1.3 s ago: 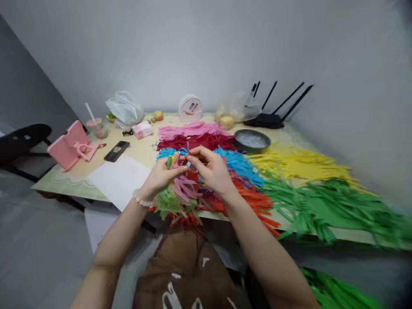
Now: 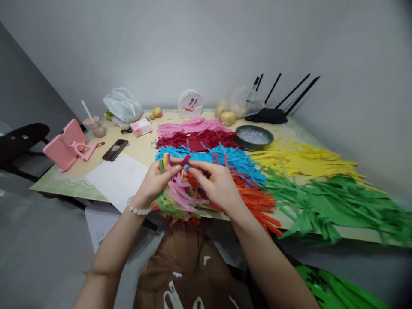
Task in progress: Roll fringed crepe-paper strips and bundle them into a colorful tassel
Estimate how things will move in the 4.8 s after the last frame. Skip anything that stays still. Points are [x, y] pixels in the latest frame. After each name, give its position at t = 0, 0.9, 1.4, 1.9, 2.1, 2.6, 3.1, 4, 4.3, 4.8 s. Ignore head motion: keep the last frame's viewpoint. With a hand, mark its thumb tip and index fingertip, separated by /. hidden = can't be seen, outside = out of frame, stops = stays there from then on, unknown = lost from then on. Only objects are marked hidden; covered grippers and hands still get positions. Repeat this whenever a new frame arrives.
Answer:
left hand: [184, 167]/[185, 165] [186, 166]/[187, 170] [170, 154]/[174, 159] [161, 154]/[161, 154] [184, 169]/[184, 168] [185, 168]/[184, 166] [187, 176]/[187, 177] [182, 170]/[186, 173] [179, 172]/[181, 180] [177, 173]/[180, 176]
right hand: [189, 170]/[183, 161] [192, 159]/[191, 160] [194, 154]/[193, 154] [192, 159]/[188, 159] [188, 162]/[183, 162] [188, 170]/[186, 165] [191, 169]/[187, 171] [183, 163]/[183, 163] [189, 164]/[186, 163] [185, 175]/[180, 174]

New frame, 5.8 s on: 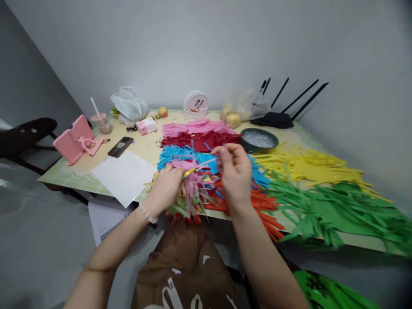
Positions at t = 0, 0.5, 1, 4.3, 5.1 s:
multicolored fringed paper tassel bundle: [190, 189] [185, 195] [181, 193] hidden outside
thin white ribbon: [206, 162] [192, 167] hidden hidden hidden
left hand: [181, 178]/[183, 180] [184, 175]/[189, 172] [181, 170]/[179, 166] outside [137, 294]/[142, 287]
right hand: [218, 150]/[218, 153] [196, 160]/[197, 163] [190, 173]/[190, 177] unknown

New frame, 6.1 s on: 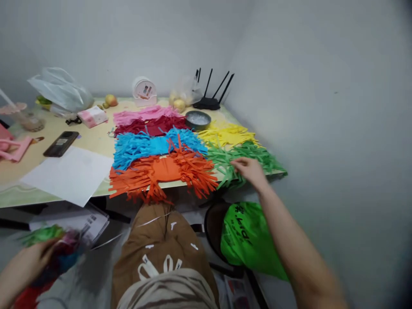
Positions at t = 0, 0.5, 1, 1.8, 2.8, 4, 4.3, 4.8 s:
multicolored fringed paper tassel bundle: [55, 253] [150, 241] [152, 220] [154, 235] [145, 211] outside outside outside
thin white ribbon: [138, 227] hidden hidden hidden hidden hidden [176, 241] [156, 237]
left hand: [65, 240]/[72, 246] [145, 226]/[147, 237] [122, 225]/[128, 230] [127, 272]/[127, 294] [150, 240]/[155, 222] outside/[127, 296] unknown
right hand: [233, 156]/[237, 163] [141, 235]/[139, 224] [176, 205]/[175, 212] [171, 256]/[181, 270] [146, 222]/[151, 231] unknown

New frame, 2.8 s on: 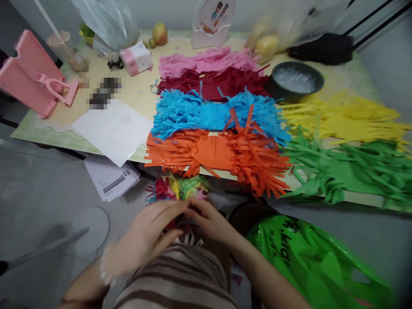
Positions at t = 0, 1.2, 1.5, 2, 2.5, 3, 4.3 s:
multicolored fringed paper tassel bundle: [180, 196] [133, 256] [112, 246] [73, 228] [90, 220] hidden [149, 234]
thin white ribbon: hidden hidden [202, 225] [180, 209] [165, 199] [192, 227] [166, 212]
left hand: [182, 230]/[190, 213] [136, 264]/[149, 244] unknown

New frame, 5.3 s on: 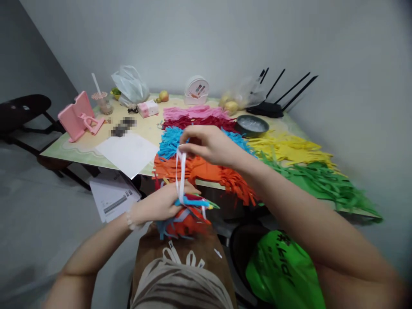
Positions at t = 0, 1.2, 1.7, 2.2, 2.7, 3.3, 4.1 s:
multicolored fringed paper tassel bundle: [185, 215] [153, 148] [148, 156] [152, 150] stops
flat white printed cardboard box: [115, 197] [115, 197] [115, 197] [115, 194] [146, 196] [202, 191] [200, 186]
left hand: [183, 198]/[198, 194] [153, 131]/[153, 134] [101, 163]/[100, 162] [103, 199]/[98, 200] [116, 219]/[114, 220] [192, 172]/[182, 174] [189, 169]/[185, 170]
right hand: [179, 153]/[184, 156] [154, 138]/[154, 128] [148, 154]/[147, 148] [156, 175]/[147, 161] [163, 195]/[162, 189] [212, 193]/[202, 196] [207, 184]/[206, 185]

